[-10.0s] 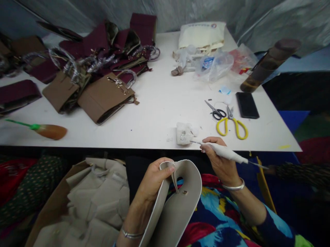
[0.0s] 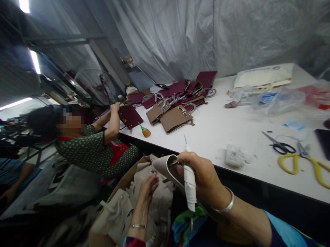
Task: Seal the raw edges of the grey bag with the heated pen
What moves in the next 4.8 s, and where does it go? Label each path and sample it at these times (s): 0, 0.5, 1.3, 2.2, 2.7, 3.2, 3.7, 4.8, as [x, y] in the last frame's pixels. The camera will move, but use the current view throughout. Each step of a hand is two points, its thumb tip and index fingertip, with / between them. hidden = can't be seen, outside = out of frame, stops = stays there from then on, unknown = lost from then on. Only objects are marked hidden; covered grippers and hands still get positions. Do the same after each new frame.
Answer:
white wrapped heated pen: [190, 182] [174, 174] [226, 193] [254, 222] [248, 211] [277, 195] [285, 170] [280, 171]
grey leather bag: [173, 173] [173, 201] [185, 223] [213, 233] [210, 222] [216, 204] [222, 189] [221, 188]
left hand: [150, 168]/[150, 172] [166, 168]/[158, 146] [192, 190]/[200, 185] [215, 207]/[214, 186] [218, 195]/[221, 183] [221, 180]/[220, 182] [227, 173]/[228, 176] [228, 172]/[228, 175]
right hand: [179, 168]/[178, 166] [170, 161]/[165, 162] [209, 189]/[209, 178] [225, 198]/[229, 195] [220, 190]/[224, 187] [250, 177]/[244, 168] [255, 159]/[257, 160] [250, 161]/[250, 161]

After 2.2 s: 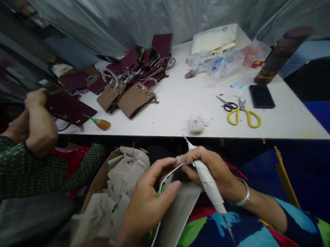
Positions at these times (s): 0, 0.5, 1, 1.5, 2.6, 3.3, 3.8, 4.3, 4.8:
white wrapped heated pen: [207, 180] [204, 171] [224, 148] [230, 125] [227, 127] [214, 124] [216, 133] [226, 117] [219, 123]
grey leather bag: [175, 206] [175, 194] [181, 174] [187, 158] [187, 157] [188, 159] [188, 157] [181, 157] [180, 156]
left hand: [177, 181]/[175, 161] [181, 166]/[183, 154] [185, 151]/[184, 153] [190, 142]/[191, 144] [191, 141]/[192, 143] [194, 143]/[194, 145] [196, 153]/[199, 154] [185, 138]/[185, 141] [185, 137]/[185, 140]
right hand: [185, 168]/[187, 165] [181, 161]/[184, 158] [205, 140]/[201, 133] [210, 123]/[211, 123] [207, 126]/[207, 125] [199, 130]/[200, 134] [202, 141]/[207, 145] [208, 119]/[208, 119] [203, 124]/[203, 122]

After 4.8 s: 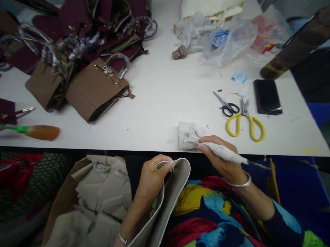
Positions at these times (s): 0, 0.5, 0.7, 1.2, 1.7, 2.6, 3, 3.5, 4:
white wrapped heated pen: [224, 152] [228, 150] [213, 153] [205, 153] [199, 148] [224, 212] [212, 228] [210, 230] [195, 225]
grey leather bag: [166, 199] [167, 201] [167, 203] [166, 205] [170, 207] outside outside outside outside
left hand: [173, 163]/[173, 166] [174, 165]/[174, 166] [174, 167]/[174, 167] [173, 168]/[175, 167] [177, 169]/[176, 171] [178, 185]/[179, 188] [176, 204]/[175, 203] [153, 229]/[156, 217] unknown
right hand: [200, 148]/[199, 145] [199, 151]/[198, 152] [190, 159]/[189, 160] [184, 160]/[183, 162] [181, 157]/[183, 159] [194, 198]/[189, 186] [176, 232]/[184, 214] [177, 220]/[184, 219] [168, 210]/[170, 215]

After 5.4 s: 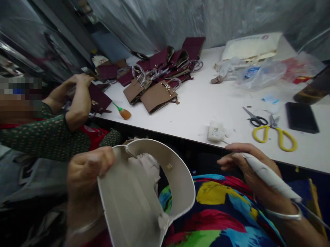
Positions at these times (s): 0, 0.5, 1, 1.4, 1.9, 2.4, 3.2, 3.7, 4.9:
white wrapped heated pen: [268, 177] [199, 169] [208, 170] [216, 165] [231, 155] [255, 143] [244, 141] [244, 136] [245, 140]
grey leather bag: [142, 193] [182, 198] [185, 195] [183, 190] [182, 171] [208, 171] [205, 164] [206, 167] [207, 164]
left hand: [107, 151]/[104, 179] [178, 152]/[162, 171] [180, 156]/[167, 173] [194, 161]/[196, 149] [192, 143]/[188, 144] [222, 151]/[216, 154] [214, 144]/[212, 146] [217, 147]/[214, 150] [216, 141]/[211, 144]
right hand: [229, 154]/[226, 151] [182, 169]/[186, 152] [190, 160]/[193, 156] [194, 157]/[198, 152] [212, 143]/[208, 140] [230, 134]/[232, 135] [225, 135]/[226, 133] [227, 135]/[225, 140] [226, 133]/[226, 134]

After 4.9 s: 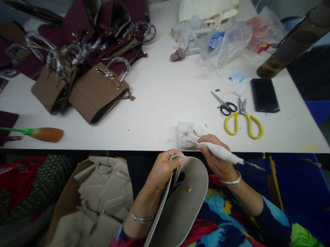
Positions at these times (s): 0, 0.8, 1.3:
white wrapped heated pen: [221, 152] [216, 144] [218, 175]
right hand: [198, 146]/[198, 145] [198, 146]/[197, 151] [192, 169]/[192, 168]

